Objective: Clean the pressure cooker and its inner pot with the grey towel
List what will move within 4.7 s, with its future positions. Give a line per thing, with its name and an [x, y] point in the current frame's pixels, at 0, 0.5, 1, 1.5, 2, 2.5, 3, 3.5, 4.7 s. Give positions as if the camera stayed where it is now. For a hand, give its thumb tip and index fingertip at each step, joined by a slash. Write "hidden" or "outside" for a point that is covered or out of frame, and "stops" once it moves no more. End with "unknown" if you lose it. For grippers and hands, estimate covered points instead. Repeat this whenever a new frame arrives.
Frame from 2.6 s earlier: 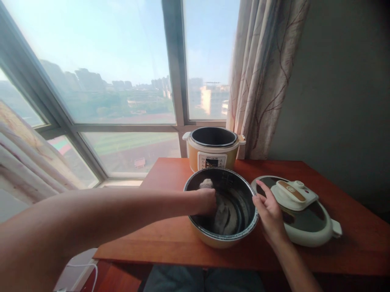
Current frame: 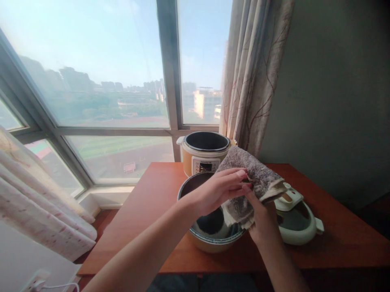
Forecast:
gold inner pot with black interior: [208, 217] [214, 209] [192, 208] [189, 203] [185, 200] [183, 199] [193, 211] [188, 204] [187, 204]
grey towel: [249, 183] [287, 189] [263, 198] [228, 192] [209, 198] [202, 205] [173, 166] [186, 171] [190, 172]
left hand: [245, 173]/[253, 174] [246, 250]/[229, 248] [207, 252]/[212, 254] [195, 246]/[201, 230] [195, 239]/[200, 223] [194, 240]/[202, 234] [203, 264]/[208, 239] [182, 234]/[189, 227] [191, 242]/[197, 227]
right hand: [245, 185]/[249, 173] [295, 186]/[291, 180] [259, 199]/[265, 190] [218, 209]/[217, 196] [210, 220]/[209, 193] [197, 233]/[196, 201] [174, 175]/[176, 176] [181, 184]/[171, 166] [182, 179]/[176, 168]

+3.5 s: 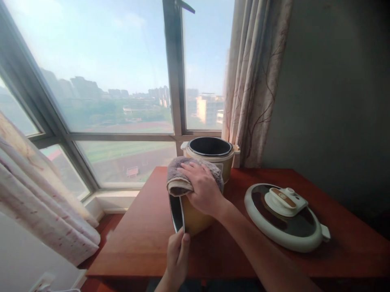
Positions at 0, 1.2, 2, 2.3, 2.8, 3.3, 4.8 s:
gold inner pot with black interior: [193, 207] [192, 207] [186, 202] [184, 198] [184, 201] [192, 214] [193, 203]
grey towel: [191, 174] [195, 176] [199, 193] [203, 219] [206, 211] [196, 179] [208, 206]
left hand: [187, 236]/[194, 230] [196, 244]/[201, 230] [193, 240]/[199, 241] [191, 227]/[196, 235] [195, 237]/[202, 235] [206, 270]/[206, 242] [189, 236]/[196, 231]
right hand: [187, 187]/[177, 170] [188, 182]/[182, 172] [195, 214]/[190, 189] [199, 246]/[197, 220] [203, 231]/[199, 205] [190, 188]/[183, 174] [201, 233]/[201, 203]

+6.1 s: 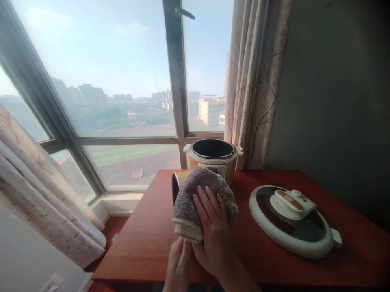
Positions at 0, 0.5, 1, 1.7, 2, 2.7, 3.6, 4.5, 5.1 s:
gold inner pot with black interior: [195, 207] [193, 207] [191, 208] [191, 208] [190, 210] [192, 200] [193, 214] [190, 200] [193, 215]
grey towel: [202, 202] [206, 208] [196, 177] [192, 175] [194, 178] [201, 220] [193, 177] [201, 230] [190, 178]
right hand: [194, 230]/[193, 198] [200, 232]/[198, 203] [187, 186]/[186, 170] [184, 184]/[183, 168] [186, 190]/[183, 171] [198, 250]/[192, 217] [183, 182]/[180, 172] [194, 261]/[191, 230] [180, 182]/[175, 176]

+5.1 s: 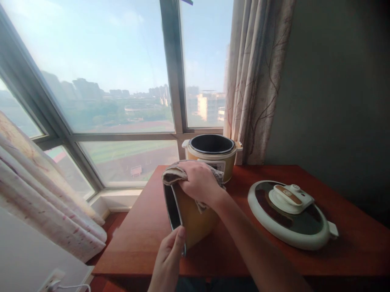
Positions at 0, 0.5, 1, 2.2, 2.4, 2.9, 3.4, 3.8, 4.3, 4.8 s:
gold inner pot with black interior: [193, 211] [193, 208] [191, 207] [189, 193] [189, 194] [185, 197] [190, 206] [188, 206] [186, 197] [187, 196]
grey towel: [190, 174] [192, 173] [188, 171] [201, 226] [202, 226] [202, 204] [194, 178] [191, 177] [197, 201] [206, 208]
left hand: [183, 230]/[187, 249] [189, 253]/[195, 236] [186, 247]/[193, 235] [186, 221]/[189, 230] [185, 222]/[190, 231] [191, 227]/[196, 231] [189, 247]/[193, 233] [193, 244]/[199, 239] [187, 221]/[192, 226] [190, 219]/[196, 229]
right hand: [179, 178]/[174, 172] [183, 172]/[184, 158] [179, 175]/[177, 165] [196, 261]/[197, 226] [193, 259]/[196, 225] [196, 225]/[192, 198] [182, 170]/[181, 170] [184, 173]/[182, 165] [192, 229]/[191, 200] [201, 229]/[199, 202]

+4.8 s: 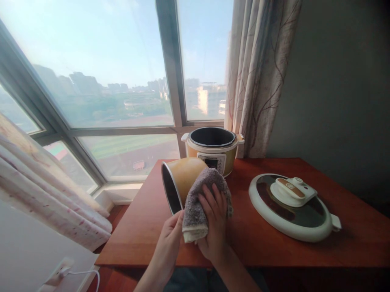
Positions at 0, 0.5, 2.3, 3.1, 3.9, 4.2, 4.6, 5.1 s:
gold inner pot with black interior: [186, 190] [190, 205] [174, 205] [174, 202] [170, 203] [168, 203] [173, 201] [174, 203]
grey towel: [205, 202] [193, 170] [216, 202] [192, 184] [207, 185] [208, 213] [190, 205] [204, 178]
left hand: [188, 214]/[195, 222] [202, 245]/[202, 224] [144, 215]/[146, 201] [152, 205]/[158, 200] [137, 208]/[144, 197] [139, 214]/[144, 201] [148, 212]/[157, 202] [141, 211]/[147, 201]
right hand: [200, 222]/[198, 196] [183, 165]/[179, 161] [215, 192]/[206, 188] [193, 208]/[186, 180] [201, 174]/[199, 165] [209, 215]/[213, 195] [178, 231]/[169, 197] [196, 168]/[196, 154]

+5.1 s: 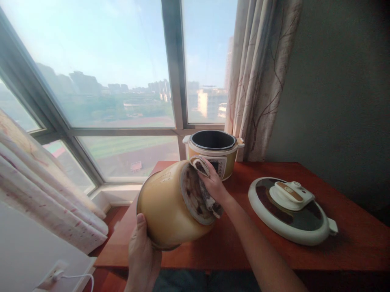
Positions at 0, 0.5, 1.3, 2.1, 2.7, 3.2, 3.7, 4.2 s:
gold inner pot with black interior: [175, 204] [180, 206] [173, 205] [182, 211] [182, 208] [184, 193] [177, 191] [177, 193]
grey towel: [205, 180] [217, 194] [210, 200] [205, 188] hidden hidden [222, 228] [223, 231]
left hand: [144, 212]/[149, 201] [151, 213]/[155, 204] [141, 211]/[146, 201] [156, 215]/[159, 206] [168, 223]/[171, 224] [191, 225]/[187, 234] [187, 221]/[186, 224] [187, 220]/[184, 225]
right hand: [198, 170]/[198, 156] [212, 182]/[211, 172] [207, 206]/[204, 186] [190, 170]/[184, 157] unknown

